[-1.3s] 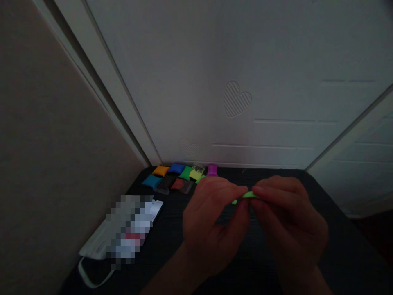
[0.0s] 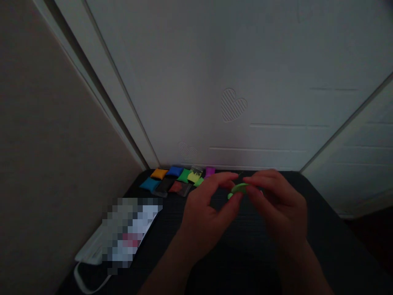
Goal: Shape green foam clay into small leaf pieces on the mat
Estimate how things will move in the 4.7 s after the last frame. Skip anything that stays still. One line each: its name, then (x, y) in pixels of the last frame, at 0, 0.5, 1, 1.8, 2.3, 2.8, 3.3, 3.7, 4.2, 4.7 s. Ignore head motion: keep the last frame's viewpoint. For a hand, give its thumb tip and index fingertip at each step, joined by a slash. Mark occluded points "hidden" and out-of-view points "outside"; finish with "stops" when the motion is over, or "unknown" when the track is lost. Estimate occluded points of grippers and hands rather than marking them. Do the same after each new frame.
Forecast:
flat green clay leaf: (239, 188) (241, 215) (240, 217) hidden hidden hidden (240, 214) (241, 215) (236, 207) (237, 207)
small green clay piece: (230, 196) (230, 196) (230, 196) (232, 210) (227, 198) (224, 197) stops
left hand: (236, 197)/(236, 177) (231, 179)/(233, 172) (231, 199)/(235, 192) (233, 201)/(235, 195) (221, 193)/(225, 191) (222, 197)/(223, 193) (224, 199)/(226, 193) (221, 194)/(222, 197) (220, 194)/(222, 192) (223, 197)/(224, 197)
right hand: (252, 189)/(249, 181) (246, 209)/(242, 207) (246, 213)/(241, 211) (234, 211)/(234, 206) (229, 198)/(227, 196) (226, 203)/(223, 195) (243, 210)/(243, 208) (243, 215)/(243, 210) (238, 204)/(237, 203) (243, 196)/(240, 195)

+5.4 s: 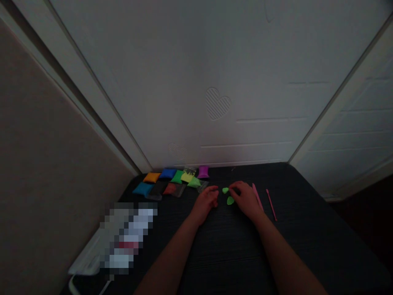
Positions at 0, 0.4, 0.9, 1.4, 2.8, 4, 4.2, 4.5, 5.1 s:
small green clay piece: (217, 194) (218, 195) hidden hidden (216, 191) (216, 197) (216, 198) (217, 197) (207, 197)
green clay lump: (225, 190) (221, 193) (220, 195) (215, 194) hidden (222, 185) stops
left hand: (218, 193)/(218, 187) (219, 194)/(222, 199) (218, 194)/(221, 199) (217, 194)/(217, 198) (218, 192)/(220, 197) (215, 194)/(220, 191) (214, 196)/(220, 193) (214, 199)/(220, 194) (213, 198)/(211, 197)
right hand: (231, 190)/(229, 189) (226, 196)/(223, 192) (223, 198)/(222, 197) (220, 198)/(219, 197) (253, 177)/(247, 176) (222, 198)/(220, 198) (218, 200)/(216, 199) (218, 199)/(215, 193) (225, 199)/(218, 187)

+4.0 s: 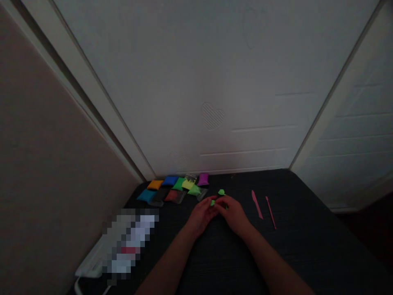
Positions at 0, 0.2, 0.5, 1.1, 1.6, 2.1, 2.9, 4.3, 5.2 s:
small green clay piece: (212, 203) (212, 204) (213, 203) (204, 204) (208, 204) (206, 201) (208, 204) hidden hidden
green clay lump: (221, 193) (221, 193) (221, 193) (221, 193) (221, 193) (221, 193) (221, 193) (216, 204) (209, 199)
left hand: (212, 201)/(216, 198) (211, 203)/(217, 200) (210, 206)/(216, 201) (209, 204)/(208, 204) (209, 203)/(214, 201) (208, 204)/(210, 195) (208, 206)/(211, 197) (212, 202)/(214, 209) (212, 200)/(214, 204)
right hand: (218, 205)/(216, 204) (215, 207)/(213, 205) (215, 206)/(212, 199) (220, 205)/(214, 194) (220, 205)/(214, 196) (222, 201)/(217, 195) (223, 199)/(219, 194) (220, 208)/(219, 208) (233, 194)/(231, 198)

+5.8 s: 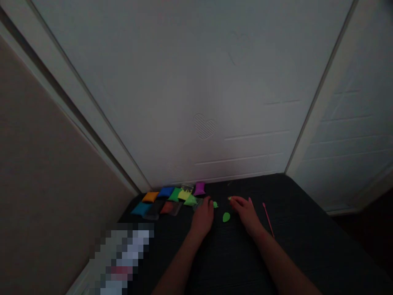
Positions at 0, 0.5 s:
small green clay piece: (230, 198) (209, 218)
left hand: (214, 201)/(213, 198) (208, 207)/(215, 209)
right hand: (232, 199)/(228, 198) (215, 222)/(210, 219)

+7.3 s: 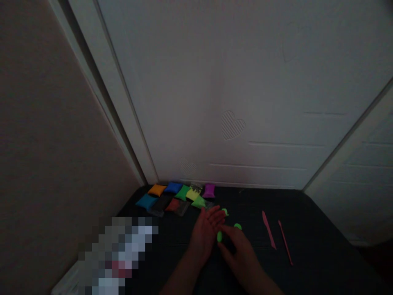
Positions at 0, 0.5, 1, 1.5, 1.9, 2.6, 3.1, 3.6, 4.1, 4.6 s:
small green clay piece: (219, 237) (229, 231) (228, 229) (228, 229) (229, 229) (228, 224) (230, 226) (231, 226) (230, 226) (223, 223)
left hand: (206, 210)/(219, 207) (228, 229)/(228, 217) (225, 230)/(223, 220) (225, 232)/(224, 221) (226, 232)/(224, 221) (225, 228)/(222, 222) (228, 232)/(226, 222) (228, 231)/(227, 225) (229, 232)/(226, 225) (222, 226)/(221, 218)
right hand: (223, 245)/(219, 228) (232, 238)/(226, 221) (227, 236)/(224, 231) (229, 236)/(225, 227) (230, 234)/(226, 230) (232, 232)/(231, 222) (233, 231)/(229, 227) (233, 231)/(228, 224) (234, 229)/(231, 227) (246, 220)/(240, 219)

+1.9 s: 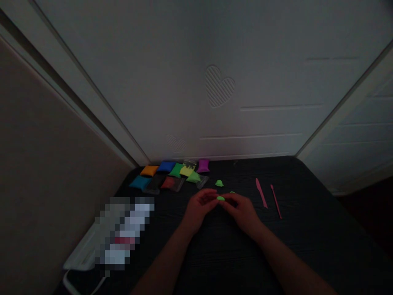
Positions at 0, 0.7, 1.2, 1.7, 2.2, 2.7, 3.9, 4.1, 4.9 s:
right hand: (222, 203)/(218, 199) (223, 200)/(223, 192) (224, 199)/(221, 196) (225, 200)/(219, 194) (226, 198)/(223, 196) (237, 189)/(231, 188) (224, 202)/(220, 199) stops

